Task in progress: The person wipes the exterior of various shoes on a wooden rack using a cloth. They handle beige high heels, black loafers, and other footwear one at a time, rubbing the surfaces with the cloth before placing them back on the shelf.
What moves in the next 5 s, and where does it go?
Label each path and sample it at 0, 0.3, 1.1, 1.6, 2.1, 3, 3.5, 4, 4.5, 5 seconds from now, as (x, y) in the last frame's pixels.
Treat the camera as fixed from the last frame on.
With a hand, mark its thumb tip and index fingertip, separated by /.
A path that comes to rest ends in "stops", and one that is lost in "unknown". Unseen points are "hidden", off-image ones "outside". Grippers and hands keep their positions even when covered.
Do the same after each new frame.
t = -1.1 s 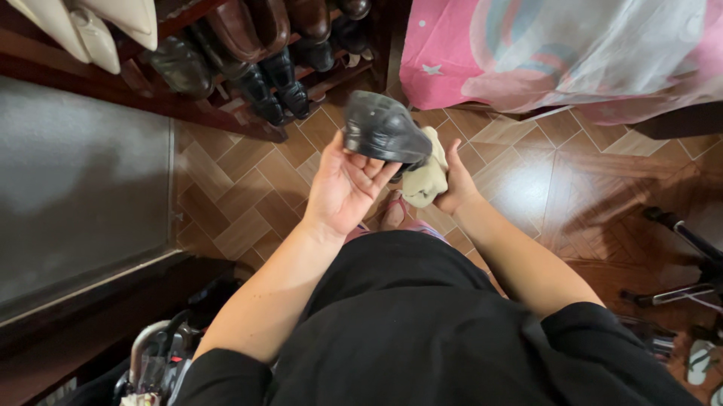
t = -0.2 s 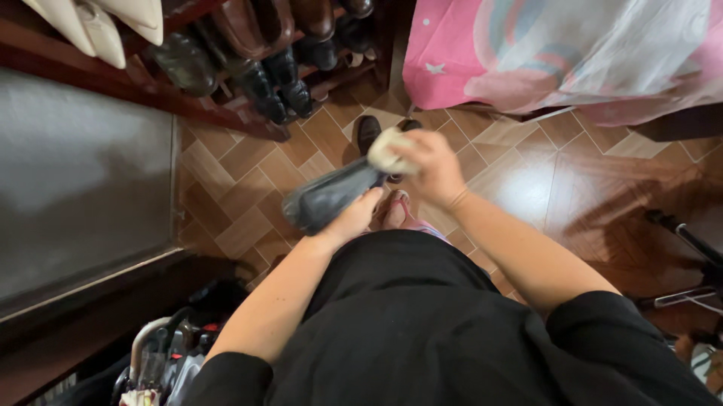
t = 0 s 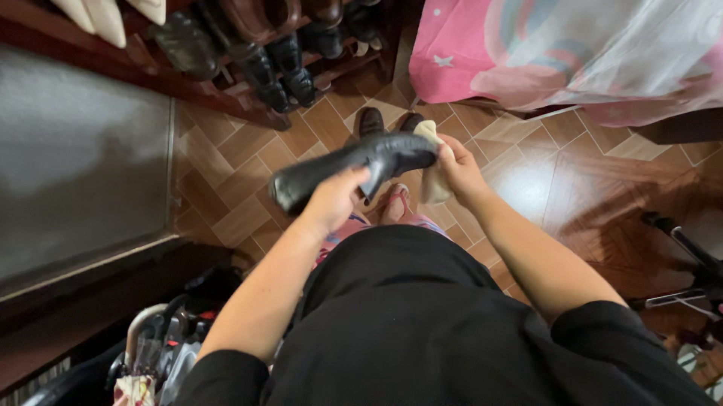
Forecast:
black leather loafer: (352, 167) (362, 162) (354, 129) (382, 144) (362, 165) (365, 172) (360, 126) (354, 67) (337, 37) (321, 29)
cream wiping cloth: (432, 164) (424, 159) (383, 148) (409, 213) (436, 169) (430, 88) (430, 184) (380, 130) (348, 81) (395, 81)
left hand: (366, 173)/(374, 170) (348, 163)/(355, 166) (314, 107)/(367, 115) (376, 117)/(378, 120) (353, 123)/(374, 150) (351, 135)/(374, 163) (290, 107)/(339, 122) (369, 95)/(361, 88) (339, 56)/(326, 50) (320, 40)/(310, 37)
right hand: (439, 145)/(431, 135) (416, 162)/(424, 137) (401, 151)/(395, 139) (393, 194)/(384, 194) (437, 169)/(438, 164) (440, 103)/(436, 87) (427, 151)/(425, 157) (379, 101)/(380, 110) (346, 52)/(352, 59) (394, 67)/(399, 66)

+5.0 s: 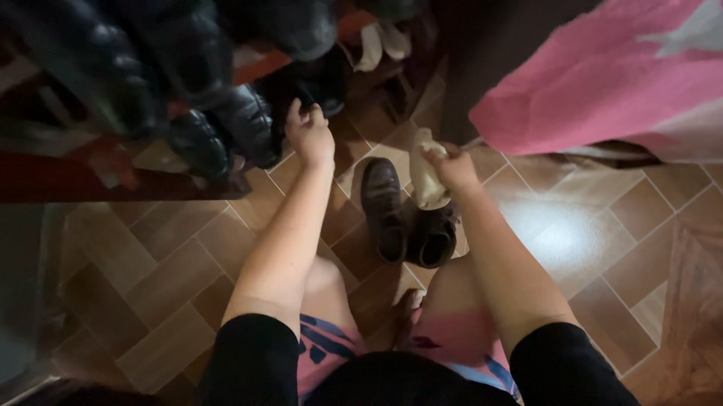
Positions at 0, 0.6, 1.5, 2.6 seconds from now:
black leather loafer: (316, 88) (350, 113) stops
cream wiping cloth: (426, 171) (441, 206) (462, 217) (501, 231)
pair of beige slingback shoes: (381, 45) (394, 66) (402, 141) (445, 201)
left hand: (314, 102)/(300, 94) (412, 97)/(402, 63) (406, 195)/(408, 201) (426, 243)/(417, 240)
right hand: (427, 151)/(434, 148) (435, 192)/(441, 179) (456, 200)/(462, 191) (489, 217)/(496, 203)

